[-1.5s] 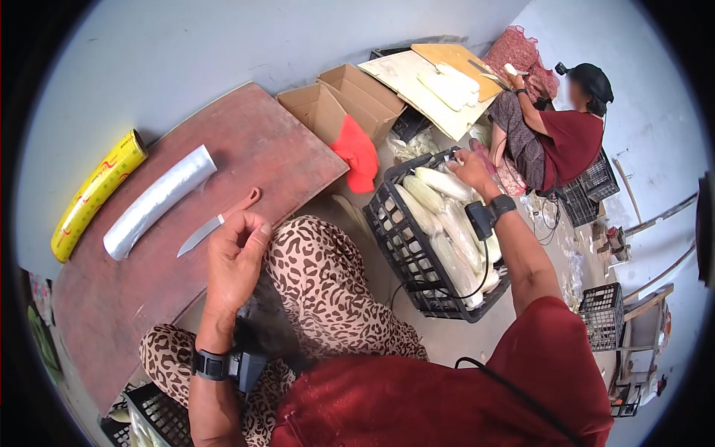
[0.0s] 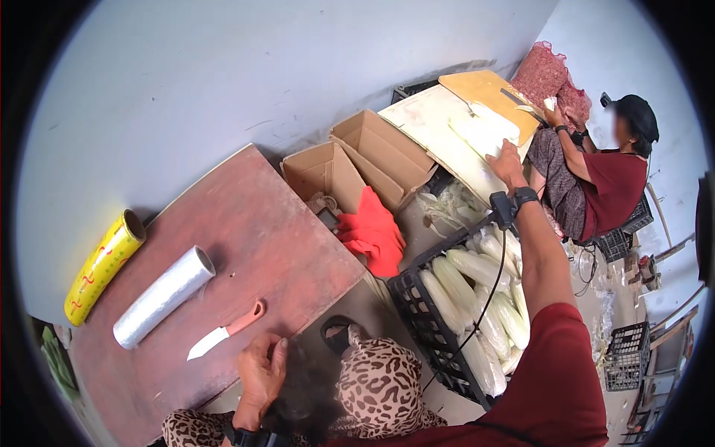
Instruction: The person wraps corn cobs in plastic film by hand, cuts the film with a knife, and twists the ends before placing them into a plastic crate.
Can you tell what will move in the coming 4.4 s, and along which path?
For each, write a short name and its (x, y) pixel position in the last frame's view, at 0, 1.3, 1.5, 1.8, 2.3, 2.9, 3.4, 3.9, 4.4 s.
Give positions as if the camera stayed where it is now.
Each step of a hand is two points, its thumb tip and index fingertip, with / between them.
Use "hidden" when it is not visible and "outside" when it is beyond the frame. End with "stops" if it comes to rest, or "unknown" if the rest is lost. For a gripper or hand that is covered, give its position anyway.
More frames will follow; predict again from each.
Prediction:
pale husked corn cob: (474, 137) (350, 257) (275, 386) (212, 439) (187, 420) (147, 363) (175, 294) (150, 362) (126, 370)
left hand: (282, 343)/(279, 345) (244, 336)/(249, 344) (219, 359)/(223, 357) (233, 426)/(230, 398) (228, 427)/(203, 397) (178, 396)/(164, 367) (141, 348)/(153, 349) (156, 362)/(168, 341) (113, 365)/(122, 357)
right hand: (486, 157)/(504, 139) (391, 260)/(388, 234) (326, 370)/(315, 330) (252, 424)/(236, 390) (181, 412)/(178, 364) (145, 388)/(144, 365) (171, 312)/(177, 286) (176, 393)/(164, 350) (209, 283)/(216, 291)

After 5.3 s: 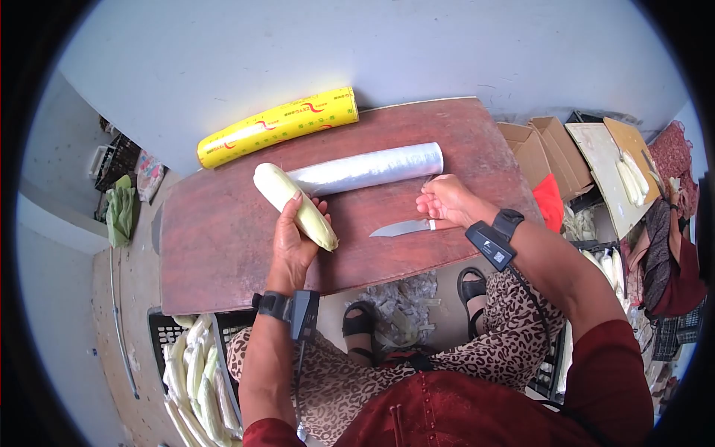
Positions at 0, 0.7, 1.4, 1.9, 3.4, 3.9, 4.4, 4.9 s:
pale husked corn cob: (296, 207) (283, 222) (296, 214) (296, 213) (302, 204) (298, 219) (291, 221) (286, 213)
left hand: (298, 194)/(309, 196) (286, 211)/(296, 211) (305, 207)/(308, 205) (302, 205)/(310, 202) (313, 199)/(314, 194) (309, 216)/(311, 212) (302, 217)/(305, 215) (293, 205)/(297, 201)
right hand: (425, 188)/(422, 192) (428, 193)/(430, 195) (434, 192)/(434, 193) (446, 195)/(446, 196) (438, 188)/(444, 191) (440, 183)/(439, 184) (436, 166)/(434, 178) (430, 162)/(432, 173)

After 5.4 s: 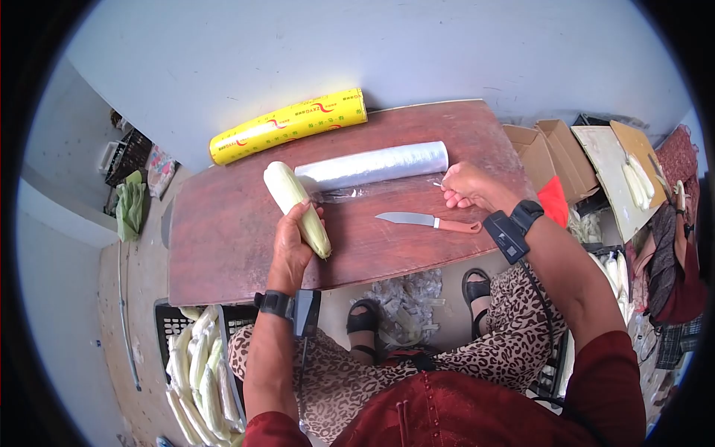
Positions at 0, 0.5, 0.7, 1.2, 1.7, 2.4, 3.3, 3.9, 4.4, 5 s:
pale husked corn cob: (298, 209) (290, 216) (303, 209) (300, 217) (291, 208) (251, 123) (211, 87) (215, 181) (301, 295) (330, 306)
clear plastic film roll: (371, 165) (371, 169) (371, 170) (373, 169) (369, 166) (367, 137) (360, 160) (361, 142) (366, 158) (374, 167)
left hand: (306, 201)/(310, 201) (300, 210)/(304, 209) (316, 209)/(316, 205) (310, 215)/(313, 212) (301, 204)/(306, 201) (260, 111)/(266, 113) (230, 80)/(227, 84) (233, 184)/(241, 171) (320, 299)/(316, 292) (347, 313)/(340, 306)
right hand: (444, 184)/(444, 188) (449, 185)/(446, 191) (448, 186)/(446, 192) (447, 185)/(447, 191) (445, 170)/(444, 174) (425, 72)/(423, 73) (408, 27)/(406, 29) (480, 118)/(473, 123) (466, 252)/(465, 254) (468, 276)/(469, 278)

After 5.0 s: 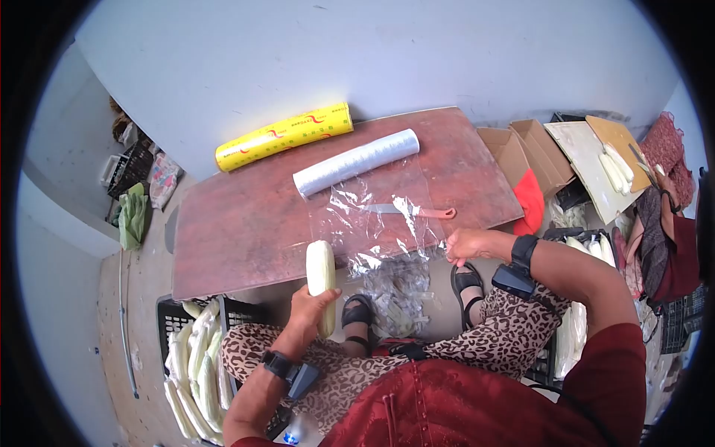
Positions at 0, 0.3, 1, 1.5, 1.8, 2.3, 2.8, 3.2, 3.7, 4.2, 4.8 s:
pale husked corn cob: (322, 286) (324, 294) (319, 214) (396, 245) (396, 246) (394, 247) (391, 247) (392, 244) (392, 240) (388, 233) (379, 229)
clear plastic film roll: (356, 161) (360, 164) (369, 174) stops
left hand: (337, 291)/(331, 288) (339, 301)/(329, 293) (327, 242)/(307, 214) (390, 266)/(388, 234) (389, 267)/(388, 233) (382, 267)/(390, 231) (398, 287)/(386, 232) (374, 265)/(384, 243) (366, 257)/(369, 251) (359, 239)/(359, 237) (354, 234)/(353, 233)
right hand: (448, 258)/(449, 260) (448, 261)/(450, 262) (453, 263)/(454, 266) (450, 265)/(451, 267) (456, 269)/(457, 271) (458, 267)/(458, 271) (455, 248)/(454, 253) (445, 231)/(441, 237) (444, 217)/(440, 221) (439, 187)/(431, 185) (400, 246)/(386, 226)

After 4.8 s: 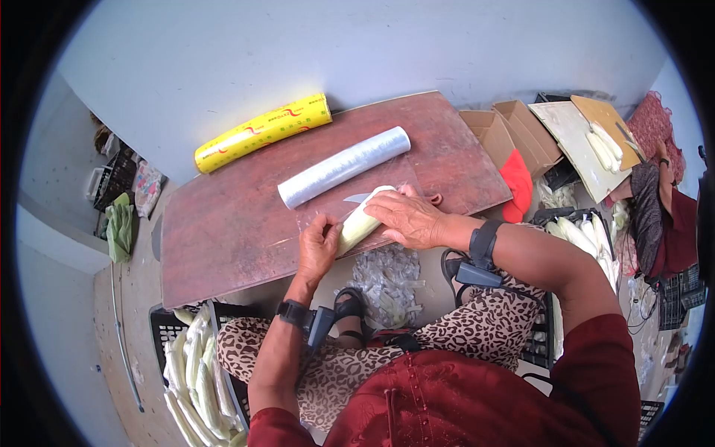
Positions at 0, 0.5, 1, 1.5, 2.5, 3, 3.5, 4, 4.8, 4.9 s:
left hand: (337, 226)/(336, 226) (334, 223)/(331, 218) (301, 219)/(293, 214) (302, 258)/(301, 263) (377, 242)/(361, 216) (371, 242)/(356, 213) (384, 237)/(369, 204) (390, 235)/(380, 200) (391, 238)/(382, 205) (389, 236)/(381, 206)
right hand: (386, 236)/(369, 216) (386, 215)/(366, 199) (394, 222)/(382, 208) (393, 221)/(383, 208) (396, 225)/(380, 205) (429, 197)/(426, 194) (399, 169)/(388, 154) (359, 173)/(346, 148) (372, 138)/(372, 127) (397, 139)/(398, 135)

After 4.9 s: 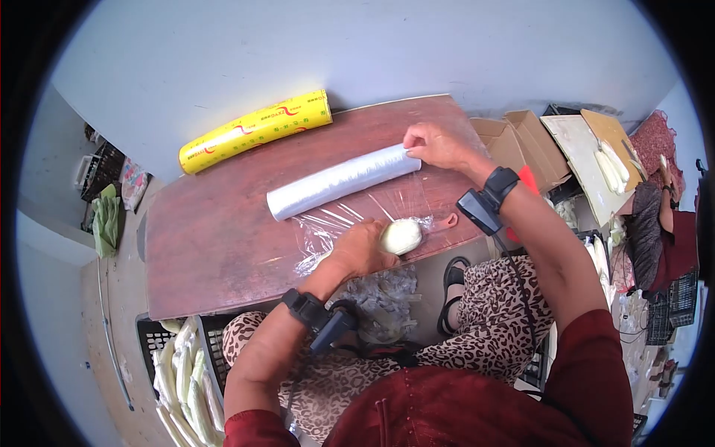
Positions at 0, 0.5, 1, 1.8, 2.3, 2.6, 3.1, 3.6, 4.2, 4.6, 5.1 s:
clear plastic film roll: (344, 179) (356, 199) (356, 199) (344, 169) (341, 162) (344, 171) stops
knife with orange handle: (425, 226) (438, 228) (465, 201) hidden hidden (466, 204) stops
left hand: (393, 263)/(385, 228) (397, 261)/(394, 231) (392, 266)/(392, 232) (389, 268)/(389, 228) (389, 262)/(378, 223) (385, 264)/(379, 222) (379, 268)/(380, 225) (377, 270)/(380, 227) (378, 270)/(382, 227) (378, 270)/(380, 228) (340, 277)/(328, 250)
right hand: (408, 152)/(409, 148) (457, 228)/(452, 216) (487, 182)/(484, 180) (379, 150)/(389, 132) (385, 158)/(382, 135) (382, 207)/(383, 192) (427, 214)/(424, 208) (431, 212)/(435, 221) (433, 217)/(436, 214) (393, 232)/(391, 202) (393, 260)/(379, 233)

